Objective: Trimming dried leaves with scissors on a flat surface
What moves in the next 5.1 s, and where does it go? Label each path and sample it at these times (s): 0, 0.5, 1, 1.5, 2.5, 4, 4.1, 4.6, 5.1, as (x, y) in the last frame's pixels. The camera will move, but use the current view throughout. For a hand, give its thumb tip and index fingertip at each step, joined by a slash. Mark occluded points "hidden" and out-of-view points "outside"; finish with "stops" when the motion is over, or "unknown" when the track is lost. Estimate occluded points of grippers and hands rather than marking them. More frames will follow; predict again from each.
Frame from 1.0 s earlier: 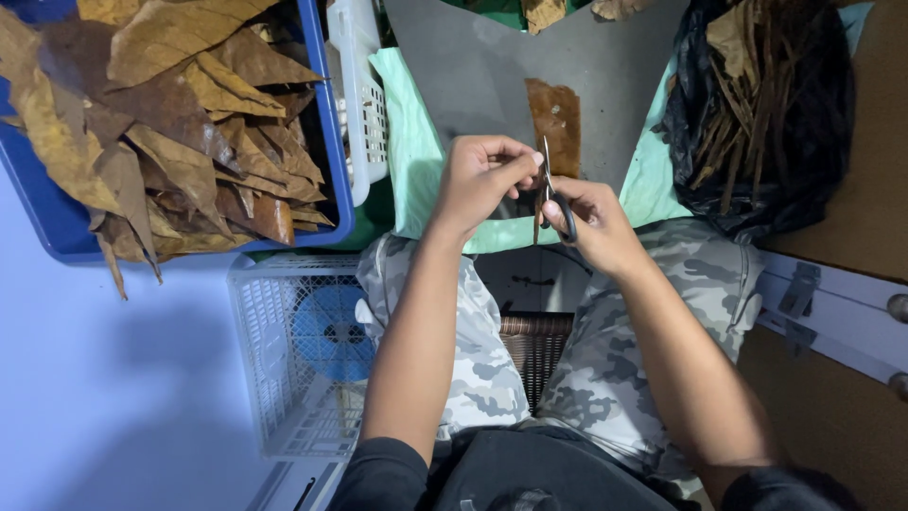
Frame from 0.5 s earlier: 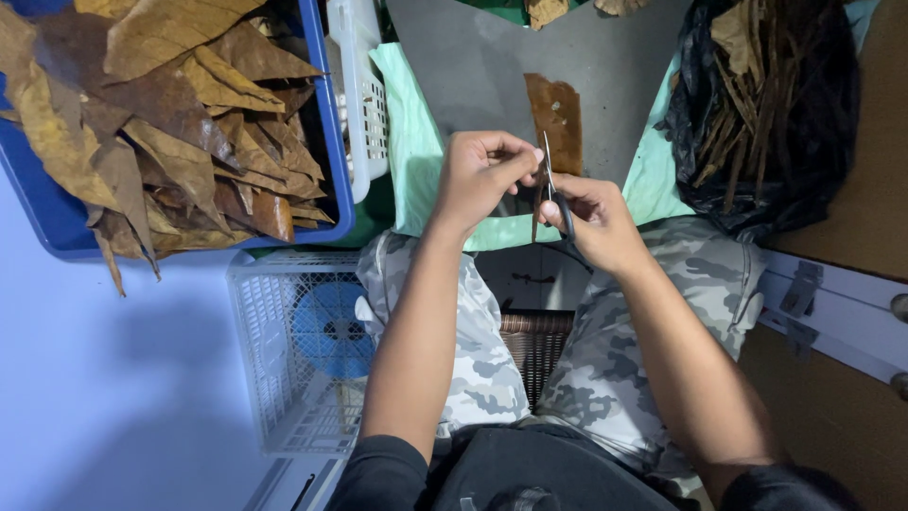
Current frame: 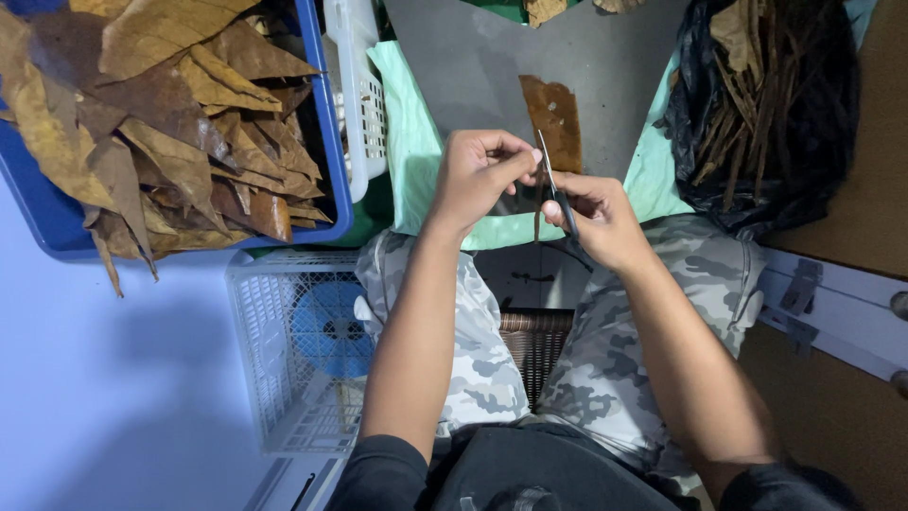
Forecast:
left hand: (535, 159)/(540, 156) (534, 158)/(539, 156) (535, 160)/(539, 156) (532, 147)/(534, 140) (535, 157)/(538, 153) (534, 141)/(537, 143) (534, 137)/(537, 139) (538, 140)/(537, 141) (545, 146)/(543, 147)

